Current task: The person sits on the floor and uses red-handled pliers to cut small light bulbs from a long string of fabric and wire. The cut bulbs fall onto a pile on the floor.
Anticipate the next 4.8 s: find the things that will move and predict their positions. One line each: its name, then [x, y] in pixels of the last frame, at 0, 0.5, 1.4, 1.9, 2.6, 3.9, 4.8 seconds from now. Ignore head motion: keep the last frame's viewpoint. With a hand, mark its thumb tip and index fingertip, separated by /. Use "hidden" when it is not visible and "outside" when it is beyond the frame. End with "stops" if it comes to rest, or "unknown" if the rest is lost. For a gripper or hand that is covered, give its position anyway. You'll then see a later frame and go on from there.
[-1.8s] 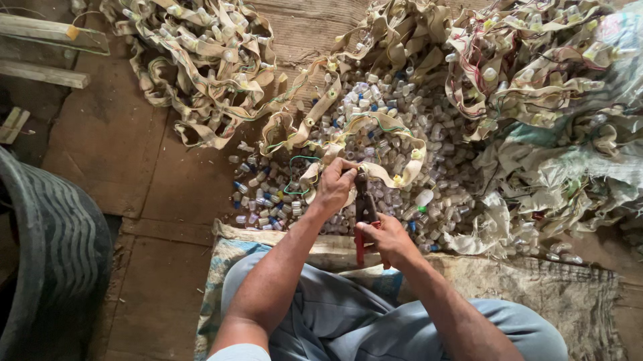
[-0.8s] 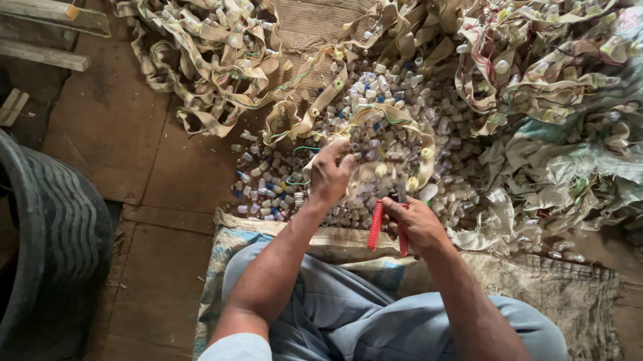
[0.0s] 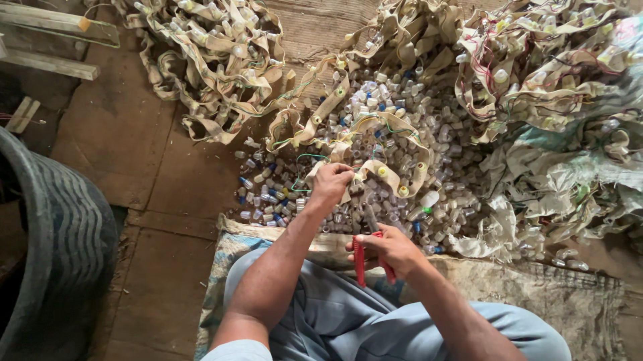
red-handled pliers: [366, 229] [366, 227] [365, 223] [359, 223] [367, 223] [376, 220] [365, 220]
left hand: [352, 174]/[352, 172] [357, 174]/[357, 174] [357, 172]/[352, 175] [357, 172]/[354, 174] [359, 171]/[357, 173] [337, 162]/[339, 172] [347, 159]/[346, 154]
right hand: [361, 235]/[360, 235] [359, 233]/[357, 231] [355, 226]/[355, 229] [352, 229]/[352, 234] [361, 211]/[356, 223] [373, 233]/[364, 230] [365, 226]/[358, 223]

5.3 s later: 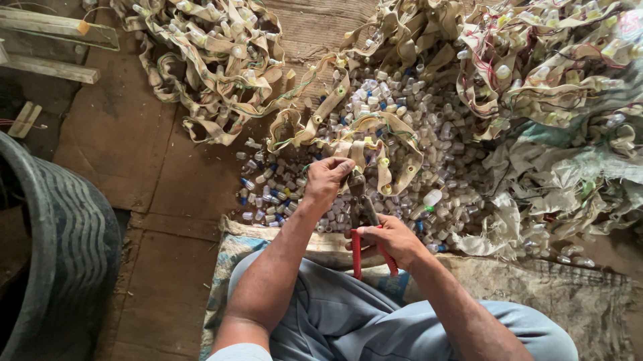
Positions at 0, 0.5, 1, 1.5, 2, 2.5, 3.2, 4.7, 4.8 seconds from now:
red-handled pliers: [365, 221] [367, 223] [368, 222] [367, 223] [363, 223] [365, 223] [364, 227] [383, 214] [373, 213]
beige fabric light string with wires: [374, 142] [372, 142] [372, 142] [372, 143] [372, 143] [372, 143] [378, 144] [362, 140] [360, 140]
left hand: [352, 161]/[354, 161] [356, 169]/[362, 166] [360, 170]/[361, 165] [361, 171]/[361, 165] [363, 172]/[364, 167] [358, 169]/[360, 166] [362, 179]/[370, 172] [329, 152]/[332, 154] [327, 149]/[330, 153]
right hand: [359, 228]/[353, 227] [367, 223]/[356, 225] [361, 211]/[355, 226] [356, 218]/[359, 228] [360, 225]/[360, 233] [362, 225]/[363, 236] [362, 218]/[352, 224] [378, 214]/[365, 203] [368, 235]/[358, 210]

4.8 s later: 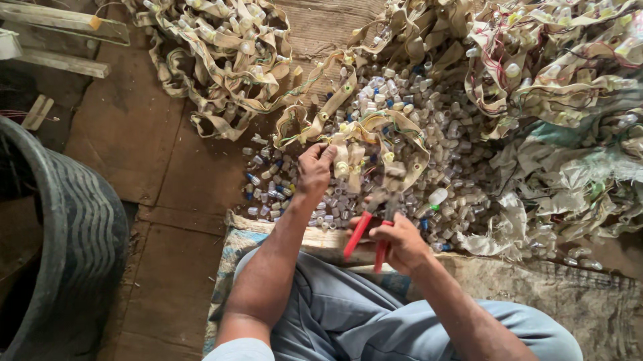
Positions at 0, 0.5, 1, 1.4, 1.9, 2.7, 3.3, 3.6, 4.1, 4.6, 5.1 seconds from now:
red-handled pliers: [380, 213] [366, 221] [356, 237] [360, 222] [364, 222] [364, 222] [365, 221] [366, 221] [367, 222] [368, 222] [371, 218]
beige fabric light string with wires: [368, 138] [372, 139] [368, 136] [368, 135] [371, 138] [376, 138] [378, 136] [380, 137] [383, 139] stops
left hand: [334, 147]/[337, 151] [349, 162]/[353, 160] [330, 143]/[329, 148] [339, 153]/[341, 156] [355, 165]/[355, 160] [357, 174]/[359, 168] [352, 164]/[354, 160] [355, 165]/[358, 160] [357, 170]/[360, 163] [360, 173]/[363, 168] [363, 172]/[366, 157]
right hand: [374, 234]/[365, 209] [362, 235]/[354, 219] [352, 248]/[353, 245] [366, 237]/[357, 228] [365, 233]/[352, 216] [365, 234]/[352, 218] [366, 235]/[351, 217] [368, 236]/[353, 217] [369, 236]/[355, 218] [364, 217]/[362, 221] [363, 211]/[357, 225]

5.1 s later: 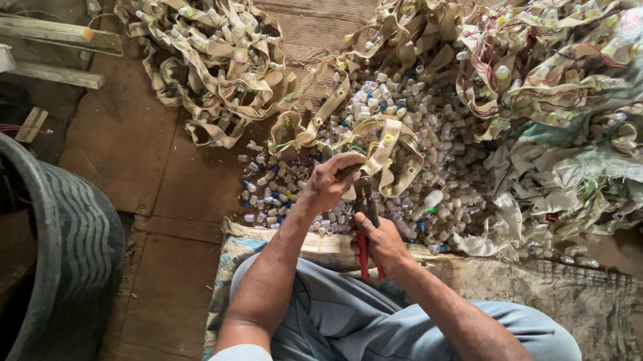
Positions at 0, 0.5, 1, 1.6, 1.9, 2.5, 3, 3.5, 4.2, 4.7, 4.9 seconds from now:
red-handled pliers: [367, 221] [369, 213] [365, 217] [366, 221] [368, 219] [362, 209] [362, 213] [360, 218] [365, 215] [370, 216] [380, 210]
beige fabric light string with wires: [378, 142] [377, 140] [374, 141] [376, 141] [376, 141] [370, 138] stops
left hand: [358, 175]/[360, 159] [356, 169]/[358, 160] [355, 168]/[356, 165] [360, 173]/[358, 172] [359, 172]/[359, 171] [347, 162]/[348, 164] [352, 166]/[351, 166] [347, 164]/[345, 165] [352, 167]/[352, 165] [329, 151]/[330, 150] [330, 172]/[335, 157]
right hand: [358, 213]/[353, 228] [362, 220]/[362, 222] [358, 220]/[360, 230] [357, 217]/[354, 221] [355, 211]/[358, 232] [355, 221]/[356, 223] [360, 225]/[359, 227] [362, 214]/[350, 221] [357, 211]/[357, 231] [363, 220]/[370, 235] [369, 210]/[374, 223]

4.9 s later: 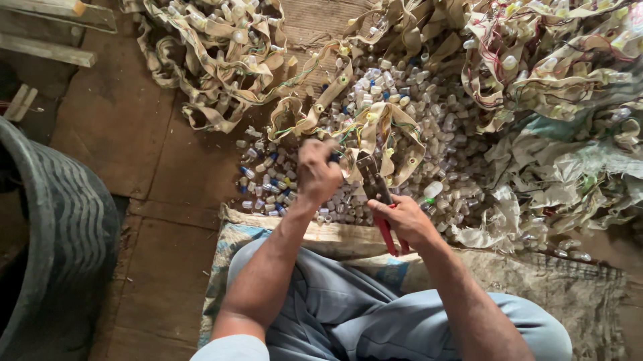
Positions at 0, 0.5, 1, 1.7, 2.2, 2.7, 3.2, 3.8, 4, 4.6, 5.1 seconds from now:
red-handled pliers: [380, 201] [384, 198] [360, 207] [361, 211] [360, 212] [378, 200] [358, 207] [358, 208] [360, 209] [367, 208] [365, 207]
left hand: [330, 162]/[335, 148] [322, 141]/[327, 140] [340, 151]/[327, 124] [341, 147]/[343, 156] [340, 146]/[340, 162] [332, 145]/[324, 151] [338, 146]/[342, 154] [345, 153]/[345, 157] [347, 157]/[345, 163] [349, 166]/[350, 166] [342, 155]/[346, 161]
right hand: [368, 200]/[373, 213] [378, 212]/[373, 211] [354, 216]/[349, 217] [357, 218]/[349, 209] [358, 217]/[354, 216] [369, 210]/[368, 206] [360, 219]/[354, 215] [357, 221]/[348, 213] [357, 220]/[349, 213] [359, 206]/[356, 217] [354, 204]/[359, 220]

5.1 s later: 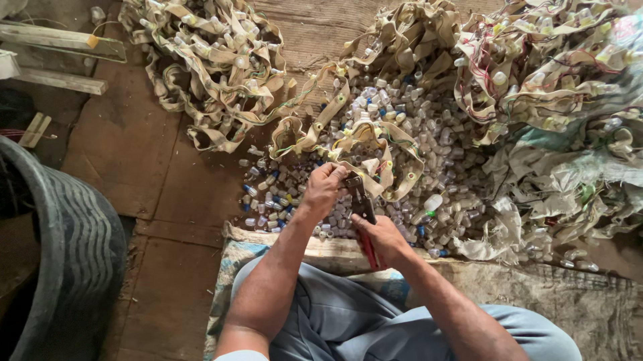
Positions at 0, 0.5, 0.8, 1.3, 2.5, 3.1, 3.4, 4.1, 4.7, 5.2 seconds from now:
red-handled pliers: [366, 219] [362, 231] [412, 202] [428, 195] [464, 189] [382, 209] [393, 208] [404, 200] [403, 202] [368, 227]
beige fabric light string with wires: [367, 142] [360, 143] [361, 139] [370, 152] [387, 175] [367, 170] [352, 177] [293, 216] [305, 203] [308, 188]
left hand: [342, 167]/[346, 173] [328, 160]/[330, 168] [313, 169]/[302, 153] [320, 158]/[326, 155] [331, 205]/[323, 188] [367, 210]/[359, 177] [335, 189]/[338, 167] [189, 242]/[190, 226] [335, 194]/[334, 196] [318, 171]/[327, 176]
right hand: [355, 216]/[360, 232] [356, 236]/[366, 245] [404, 196]/[397, 205] [423, 187]/[414, 180] [449, 180]/[455, 164] [363, 222]/[366, 196] [382, 214]/[381, 187] [389, 198]/[399, 193] [396, 207]/[392, 204] [363, 239]/[358, 234]

